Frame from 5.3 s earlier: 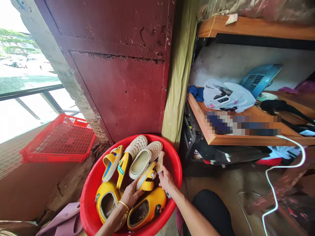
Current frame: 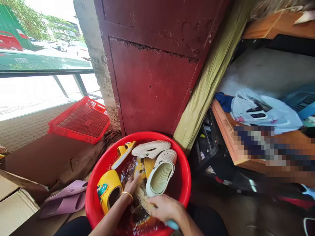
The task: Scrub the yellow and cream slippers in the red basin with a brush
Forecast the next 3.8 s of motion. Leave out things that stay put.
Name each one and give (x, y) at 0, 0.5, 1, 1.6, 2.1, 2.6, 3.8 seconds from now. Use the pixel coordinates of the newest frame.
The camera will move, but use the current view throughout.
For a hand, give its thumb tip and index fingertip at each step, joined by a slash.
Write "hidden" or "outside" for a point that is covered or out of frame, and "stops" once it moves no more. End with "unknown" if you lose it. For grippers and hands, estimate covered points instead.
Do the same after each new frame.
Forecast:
scrub brush with blue handle: (149, 206) (153, 202) (172, 173) (165, 173) (161, 176) (161, 174) (149, 166)
yellow strap sandal with blue insole: hidden (139, 170) (150, 147) (148, 156) stops
yellow dinosaur slipper: (144, 218) (144, 218) (144, 218) (144, 218) (153, 215) (137, 185) (135, 179)
right hand: (154, 214)/(147, 211) (161, 215)/(153, 213) (174, 186)/(170, 172) (166, 181)/(165, 169) (163, 186)/(161, 173) (164, 188)/(162, 175) (153, 182)/(148, 170)

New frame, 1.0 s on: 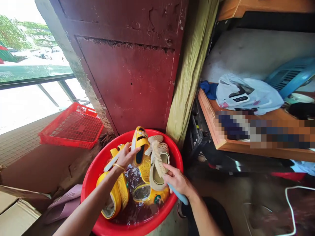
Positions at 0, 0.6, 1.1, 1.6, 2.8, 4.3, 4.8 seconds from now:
scrub brush with blue handle: (161, 165) (156, 166) (153, 170) (153, 168) (140, 162) (147, 161) (129, 179)
yellow strap sandal with blue insole: (140, 144) (138, 154) stops
yellow dinosaur slipper: (150, 194) (150, 194) (144, 205) (127, 181) (126, 176) (132, 175) (134, 179)
left hand: (141, 146)/(138, 145) (139, 159)/(138, 157) (147, 202)/(142, 210) (124, 177)/(123, 179) (126, 186)/(134, 177) (135, 184)/(141, 184) (135, 193)/(143, 190)
right hand: (163, 177)/(160, 165) (157, 174)/(156, 163) (155, 178)/(154, 167) (156, 180)/(154, 169) (145, 176)/(139, 166) (153, 176)/(149, 164) (143, 192)/(135, 179)

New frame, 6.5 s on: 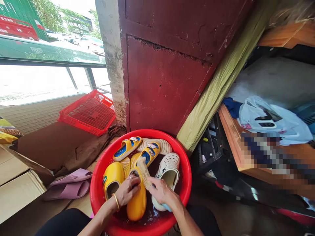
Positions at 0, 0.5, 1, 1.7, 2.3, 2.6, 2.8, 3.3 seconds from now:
scrub brush with blue handle: (146, 176) (149, 194) (145, 178) (152, 177) (154, 175) (155, 174) (160, 173) (169, 159)
yellow dinosaur slipper: (136, 196) (138, 190) (139, 199) (145, 199) (150, 180) (152, 184) (141, 170) (155, 164)
left hand: (139, 187)/(138, 190) (140, 185)/(139, 181) (141, 193)/(143, 189) (151, 188)/(152, 184) (154, 204)/(153, 206) (144, 183)/(143, 180) (124, 162)/(127, 160) (143, 169)/(150, 174)
right hand: (150, 189)/(144, 179) (154, 204)/(149, 199) (151, 194)/(146, 182) (158, 194)/(152, 182) (161, 192)/(155, 181) (160, 187)/(157, 176) (155, 186)/(161, 170) (159, 172)/(165, 162)

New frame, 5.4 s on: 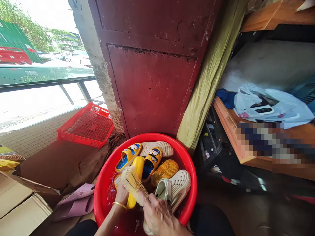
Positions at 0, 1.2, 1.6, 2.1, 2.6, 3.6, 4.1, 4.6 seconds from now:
scrub brush with blue handle: (136, 187) (145, 172) (146, 170) (148, 175) (142, 174) (151, 210) (144, 213) (148, 205)
yellow dinosaur slipper: (135, 180) (135, 187) (136, 184) (133, 193) (132, 192) hidden hidden (136, 191)
left hand: (136, 178)/(135, 172) (136, 195)/(136, 181) (137, 198)/(136, 180) (137, 198)/(139, 178) (140, 196)/(141, 181) unknown
right hand: (149, 209)/(139, 189) (148, 195)/(143, 178) (152, 189)/(146, 175) (153, 192)/(149, 178) (151, 193)/(146, 181) (142, 192)/(138, 189) (153, 223)/(147, 225) (146, 206)/(144, 209)

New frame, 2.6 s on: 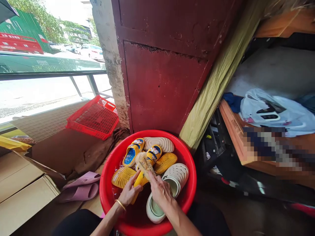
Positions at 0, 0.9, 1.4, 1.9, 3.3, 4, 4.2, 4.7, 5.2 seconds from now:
scrub brush with blue handle: (146, 168) (152, 201) (146, 203) (149, 196) (168, 161) (167, 165) (159, 168) (161, 163) (161, 160)
yellow dinosaur slipper: (139, 180) hidden hidden (143, 179) (148, 146) (168, 157) stops
yellow sandal with green insole: (124, 177) (124, 177) (124, 177) (124, 177) (124, 177) (131, 191) (128, 177) (128, 180) (127, 163)
right hand: (153, 186)/(148, 175) (144, 184)/(141, 181) (154, 213)/(148, 214) (148, 197)/(146, 199) (163, 170)/(165, 164) (168, 182)/(169, 164) (165, 186)/(165, 167) (163, 179)/(164, 163) (164, 175)/(165, 161)

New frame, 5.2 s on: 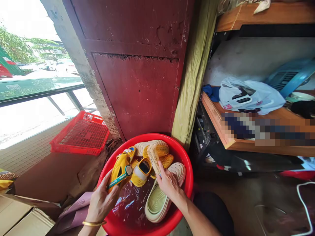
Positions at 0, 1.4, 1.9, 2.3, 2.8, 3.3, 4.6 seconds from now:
scrub brush with blue handle: (155, 162) (151, 161) (132, 186) (151, 183) (138, 191) (140, 166) (167, 155)
yellow sandal with green insole: (120, 173) (137, 175) (131, 172) (142, 173) (128, 172) hidden (132, 169)
cream perforated clog: (164, 193) (164, 193) (164, 193) (164, 193) (164, 193) (164, 193) (151, 181)
left hand: (119, 183)/(113, 171) (136, 174)/(142, 172) (126, 171)/(137, 170) (135, 176)/(138, 172) (125, 171)/(133, 169) unknown
right hand: (160, 175)/(159, 161) (159, 177)/(152, 165) (149, 204)/(139, 189) (153, 191)/(149, 176) (154, 208)/(143, 192) (155, 186)/(148, 174) (167, 172)/(168, 156)

